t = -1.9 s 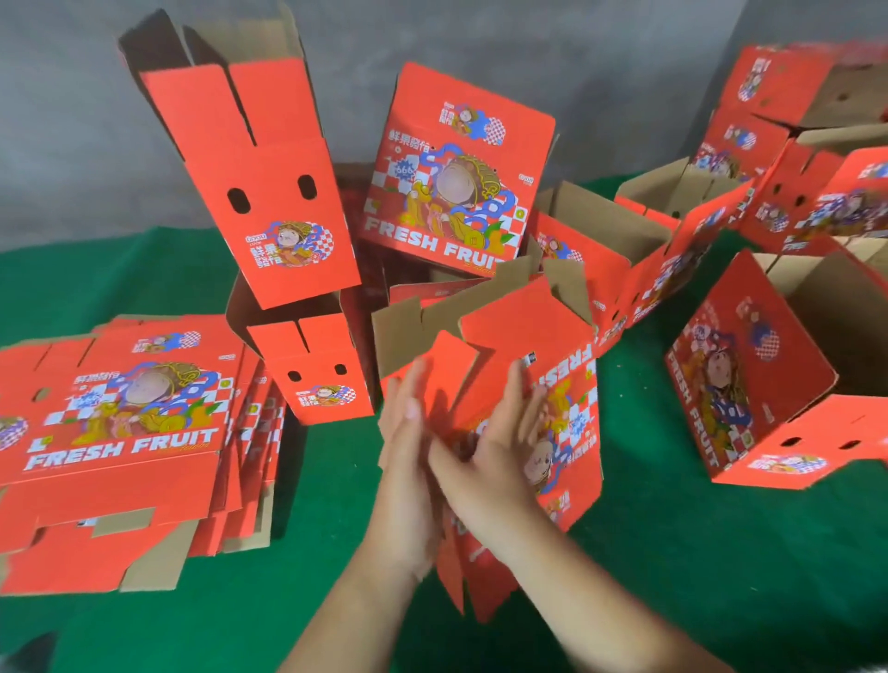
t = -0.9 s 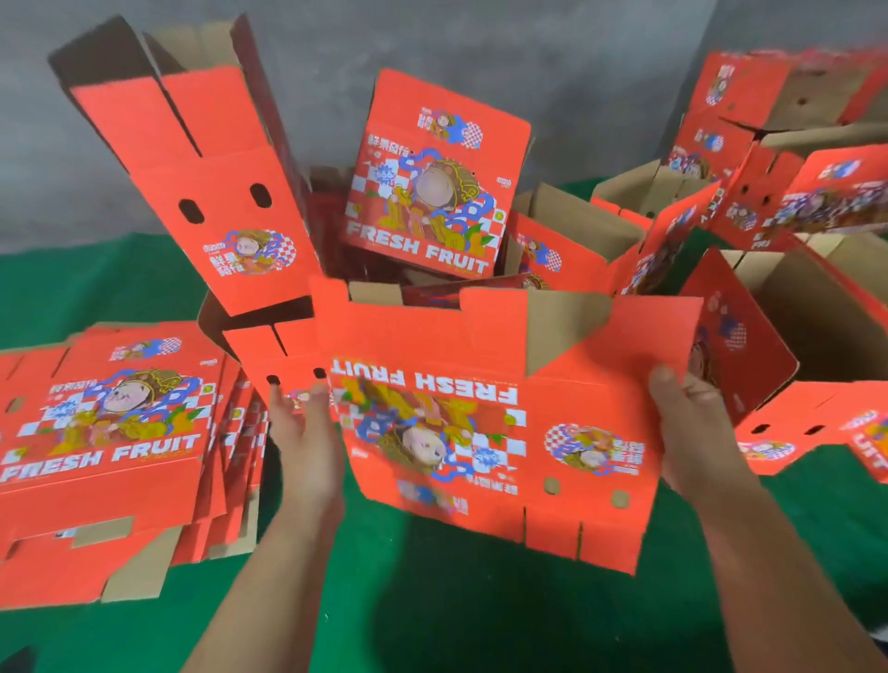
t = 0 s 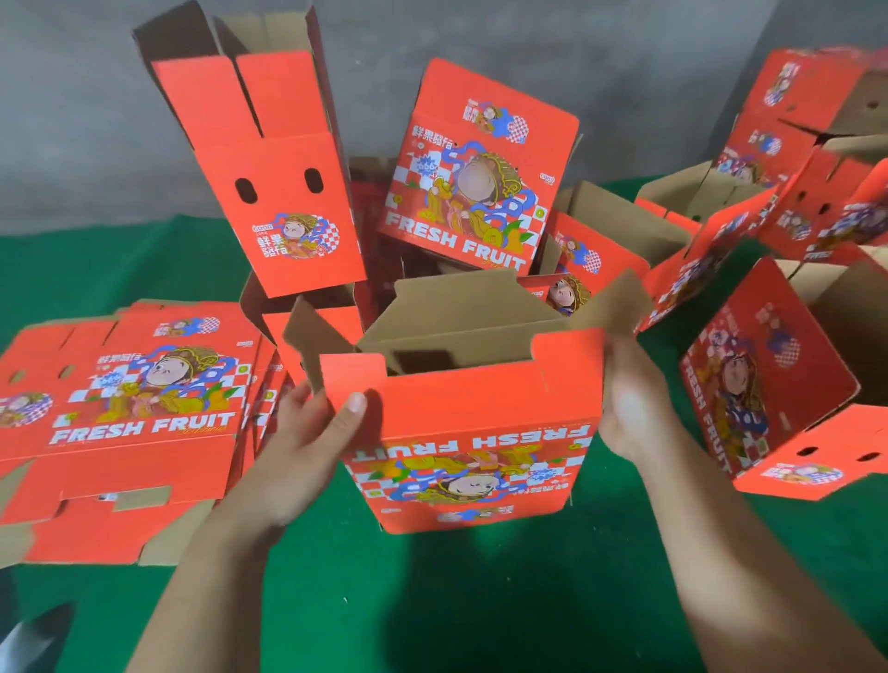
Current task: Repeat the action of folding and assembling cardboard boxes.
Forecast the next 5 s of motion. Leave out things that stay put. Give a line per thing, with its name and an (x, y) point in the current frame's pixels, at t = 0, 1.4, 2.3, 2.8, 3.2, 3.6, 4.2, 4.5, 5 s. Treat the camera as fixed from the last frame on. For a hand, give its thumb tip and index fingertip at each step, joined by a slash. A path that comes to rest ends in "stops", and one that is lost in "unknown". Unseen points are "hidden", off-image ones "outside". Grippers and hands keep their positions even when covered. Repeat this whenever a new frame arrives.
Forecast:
red fruit box: (469, 409) (492, 471) (523, 448) (590, 417) (633, 308) (681, 169) (712, 114) (751, 155) (751, 155)
left hand: (357, 395)/(373, 387) (456, 373)/(460, 353) (398, 361)/(376, 365) (447, 417)/(447, 349) (502, 353)/(499, 302) (550, 301)/(552, 256) (570, 276)/(589, 252) (573, 279)/(581, 259) (477, 284)/(485, 268)
right hand: (575, 329)/(565, 327) (565, 406)/(547, 412) (630, 351)/(598, 378) (711, 397)/(634, 423) (718, 362)/(718, 321) (709, 258)/(789, 215) (590, 253)/(688, 205) (582, 263)/(625, 220) (487, 294)/(496, 232)

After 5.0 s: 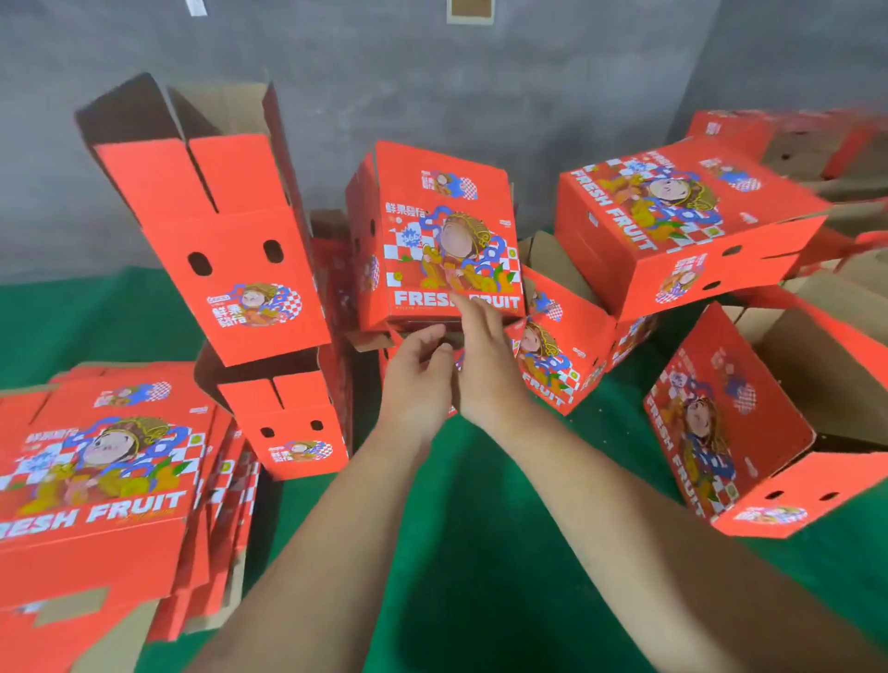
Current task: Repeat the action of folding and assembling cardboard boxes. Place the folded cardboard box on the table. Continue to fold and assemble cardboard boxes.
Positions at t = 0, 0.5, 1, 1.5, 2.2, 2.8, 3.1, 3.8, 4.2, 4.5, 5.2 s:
red fruit box: (90, 493) (90, 493) (78, 503) (108, 482) (257, 476) (295, 447) (346, 429) (487, 410) (517, 437) (502, 415) (521, 388)
left hand: (440, 351)/(448, 333) (204, 500)/(204, 480) (138, 623)/(138, 577) outside outside (175, 640)/(259, 602) (298, 613)/(311, 579) (346, 557)/(307, 538) (429, 570)/(425, 573) (449, 523)/(440, 512) (401, 478)/(385, 420)
right hand: (451, 359)/(456, 296) (191, 471)/(207, 439) (135, 557)/(163, 555) (209, 483)/(197, 472) (353, 498)/(324, 479) (399, 479)/(376, 437) (461, 457)/(458, 420) (625, 470)/(634, 439) (641, 518)/(642, 495) (619, 496)/(619, 483) (650, 428)/(644, 400)

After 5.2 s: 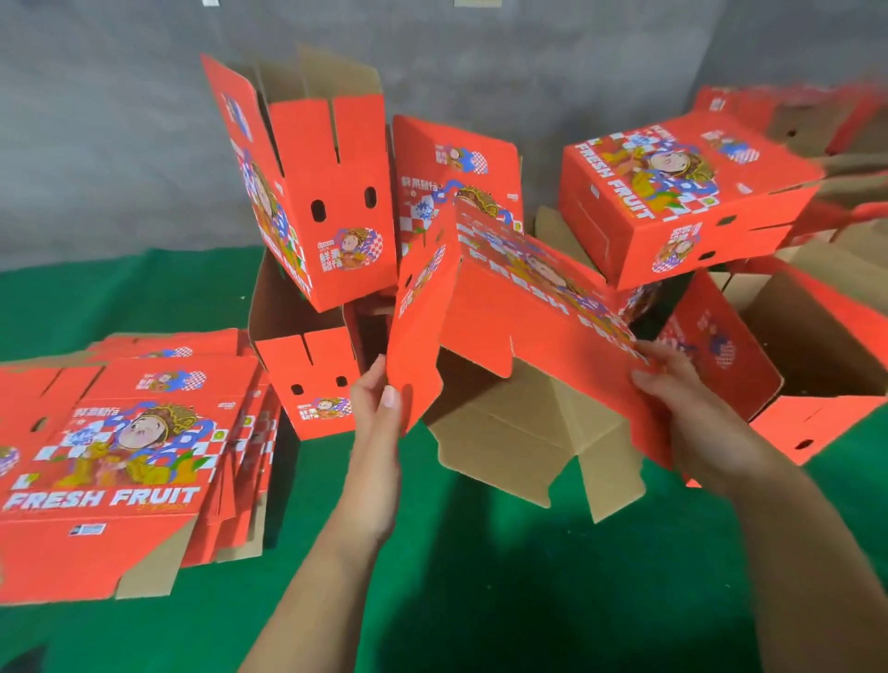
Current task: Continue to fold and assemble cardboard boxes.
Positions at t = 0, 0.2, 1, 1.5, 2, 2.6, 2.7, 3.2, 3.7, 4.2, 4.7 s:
red fruit box: (520, 347) (512, 366) (433, 386) (433, 376) (412, 412) (408, 393) (411, 393) (420, 398) (417, 419) (417, 433) (430, 462)
left hand: (404, 388)/(392, 354) (489, 404)/(452, 324) (448, 345)/(464, 338) (309, 373)/(276, 347) (340, 427)/(341, 390) (338, 387)/(289, 369) (336, 400)/(276, 372) (342, 394)/(354, 368) (379, 390)/(364, 357) (358, 362)/(361, 370) (351, 384)/(327, 381)
right hand: (629, 365)/(625, 342) (613, 378)/(582, 414) (501, 388)/(526, 365) (577, 328)/(572, 323) (504, 344)/(548, 322) (520, 365)/(504, 338) (525, 362)/(510, 332) (499, 395)/(487, 350) (492, 368)/(484, 342) (481, 341)/(470, 346) (461, 367)/(488, 348)

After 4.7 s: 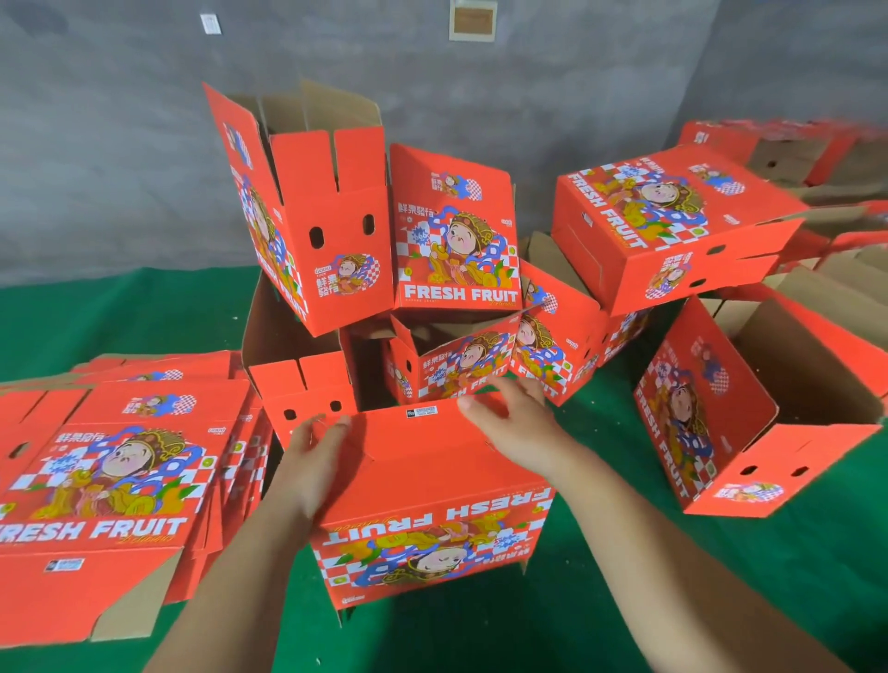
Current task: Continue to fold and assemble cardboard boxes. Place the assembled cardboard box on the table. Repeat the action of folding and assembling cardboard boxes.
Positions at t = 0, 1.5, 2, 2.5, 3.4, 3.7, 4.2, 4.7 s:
red fruit box: (433, 500) (527, 449) (744, 431) (774, 421) (642, 419) stops
red fruit box: (312, 211) (312, 211) (312, 211) (312, 211) (312, 211) (312, 211) (312, 211) (101, 345)
red fruit box: (301, 375) (301, 375) (301, 375) (301, 375) (301, 375) (301, 375) (283, 354) (310, 358)
left hand: (349, 413)/(324, 409) (471, 475)/(471, 437) (483, 499)/(491, 481) (469, 508)/(476, 485) (346, 471)/(346, 448) (210, 509)/(190, 498) (147, 516)/(106, 502) (84, 373)/(93, 387)
right hand: (461, 396)/(487, 375) (579, 485)/(643, 430) (728, 480)/(814, 479) (764, 462)/(852, 476) (348, 457)/(378, 424) (220, 506)/(219, 494) (179, 423)/(153, 366) (232, 391)/(212, 346)

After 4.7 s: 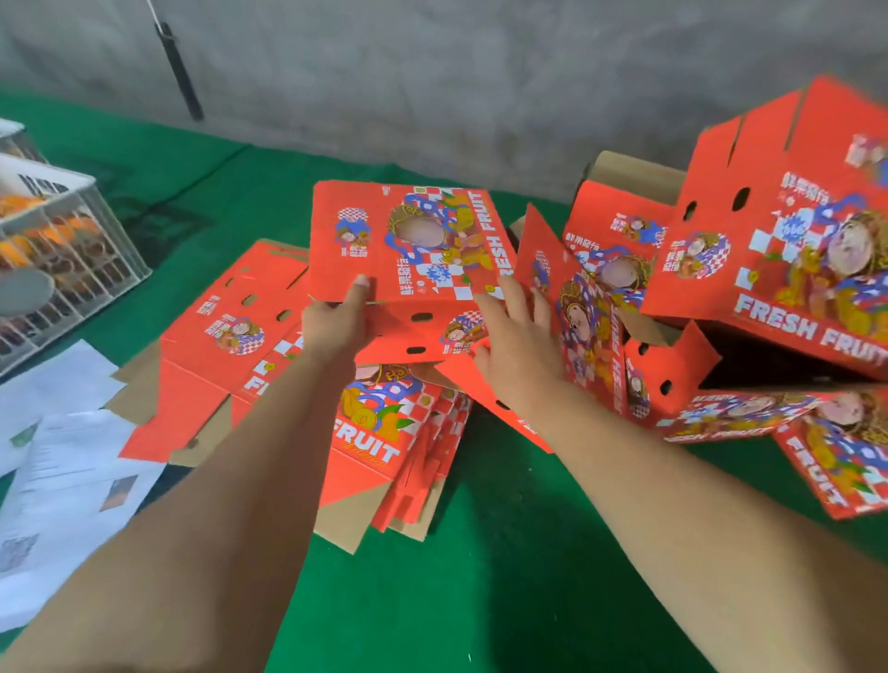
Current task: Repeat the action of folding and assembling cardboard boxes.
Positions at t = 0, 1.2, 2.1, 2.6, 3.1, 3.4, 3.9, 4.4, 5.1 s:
red fruit box: (264, 382) (264, 382) (325, 366) (374, 364) (615, 468) (754, 577) (801, 635) (800, 601) (742, 631)
red fruit box: (409, 266) (659, 196) (622, 222) stops
red fruit box: (569, 340) (580, 377) (581, 364) stops
left hand: (366, 278)/(368, 294) (619, 332)/(632, 297) (412, 430)/(400, 404) (435, 469)/(406, 427) (451, 479)/(452, 469) (623, 548)/(597, 500) (724, 571)/(692, 558) (666, 524)/(711, 551) outside/(697, 550)
right hand: (481, 347)/(479, 290) (645, 308)/(653, 279) (427, 420)/(424, 424) (463, 382)/(465, 365) (793, 555)/(786, 519) outside outside outside outside

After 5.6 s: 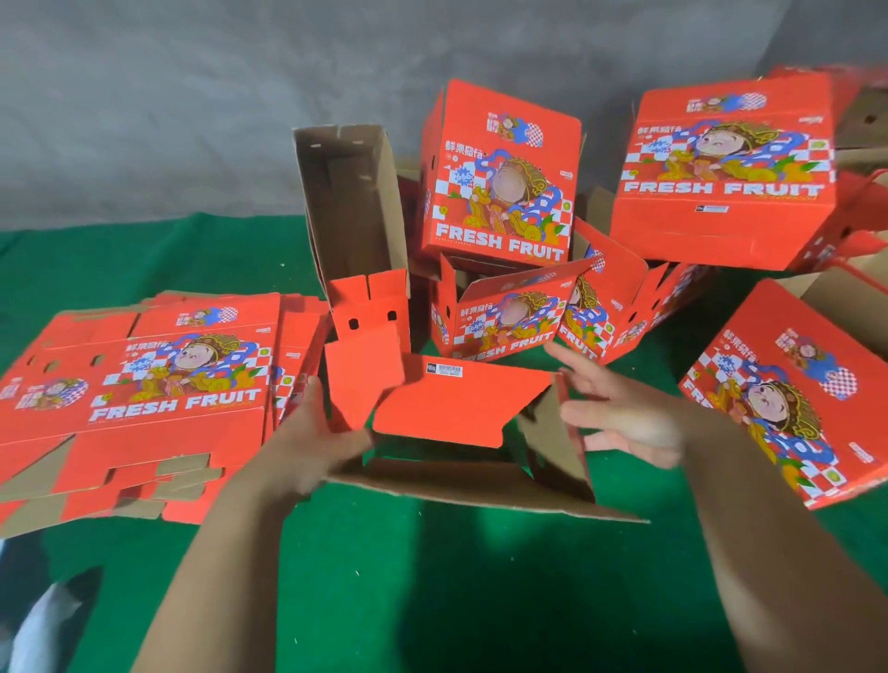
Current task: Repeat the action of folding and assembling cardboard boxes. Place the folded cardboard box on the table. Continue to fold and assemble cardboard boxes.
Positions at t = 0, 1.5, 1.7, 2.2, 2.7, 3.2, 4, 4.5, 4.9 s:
red fruit box: (465, 423) (471, 414) (474, 409) (467, 409) (478, 394) (477, 421) (479, 441) (505, 426) (501, 429)
left hand: (384, 437)/(362, 399) (329, 335)/(310, 330) (384, 359)/(350, 305) (392, 359)/(335, 300) (392, 361)/(392, 353) (434, 381)/(416, 342) (430, 389)/(384, 329) (384, 358)/(390, 353) (437, 417)/(419, 397)
right hand: (558, 418)/(542, 346) (561, 287)/(535, 323) (586, 306)/(581, 314) (471, 361)/(494, 332) (502, 327)/(528, 262) (540, 388)/(540, 371) (504, 405)/(536, 356) (603, 333)/(582, 346) (584, 415)/(547, 432)

